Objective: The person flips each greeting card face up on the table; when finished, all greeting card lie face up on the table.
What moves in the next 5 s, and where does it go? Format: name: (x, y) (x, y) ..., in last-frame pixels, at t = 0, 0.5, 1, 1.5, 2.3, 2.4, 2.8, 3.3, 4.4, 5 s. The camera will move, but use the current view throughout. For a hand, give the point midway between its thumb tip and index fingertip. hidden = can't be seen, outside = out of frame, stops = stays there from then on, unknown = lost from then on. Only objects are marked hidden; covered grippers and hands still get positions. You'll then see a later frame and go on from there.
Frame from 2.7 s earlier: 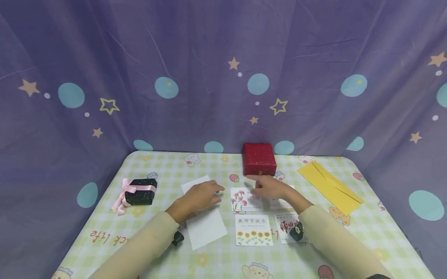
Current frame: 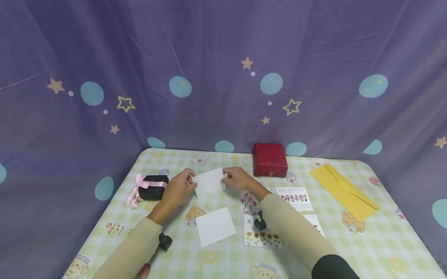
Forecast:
greeting card with red calligraphy: (209, 183) (213, 176) (214, 183) (217, 194) stops
left hand: (191, 180) (196, 179) (197, 188) (201, 200) (203, 202) (203, 203) (203, 203) (196, 214) (195, 227) (195, 228)
right hand: (217, 178) (220, 169) (221, 177) (222, 189) (221, 190) (221, 191) (221, 191) (216, 204) (217, 218) (218, 220)

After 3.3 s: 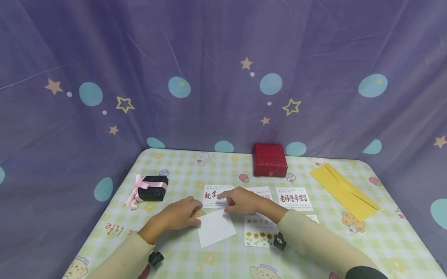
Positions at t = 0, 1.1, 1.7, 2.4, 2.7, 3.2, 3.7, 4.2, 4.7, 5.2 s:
greeting card with plum blossoms: (216, 227) (215, 228) (215, 231) (216, 232) (218, 230) (215, 205) (217, 195) (221, 207) (221, 221) (220, 226)
left hand: (196, 214) (195, 227) (195, 228) (198, 227) (198, 221) (194, 203) (198, 205) (201, 216) (203, 231) (201, 238)
right hand: (216, 205) (217, 218) (218, 220) (220, 220) (220, 213) (219, 202) (223, 191) (226, 201) (226, 212) (222, 218)

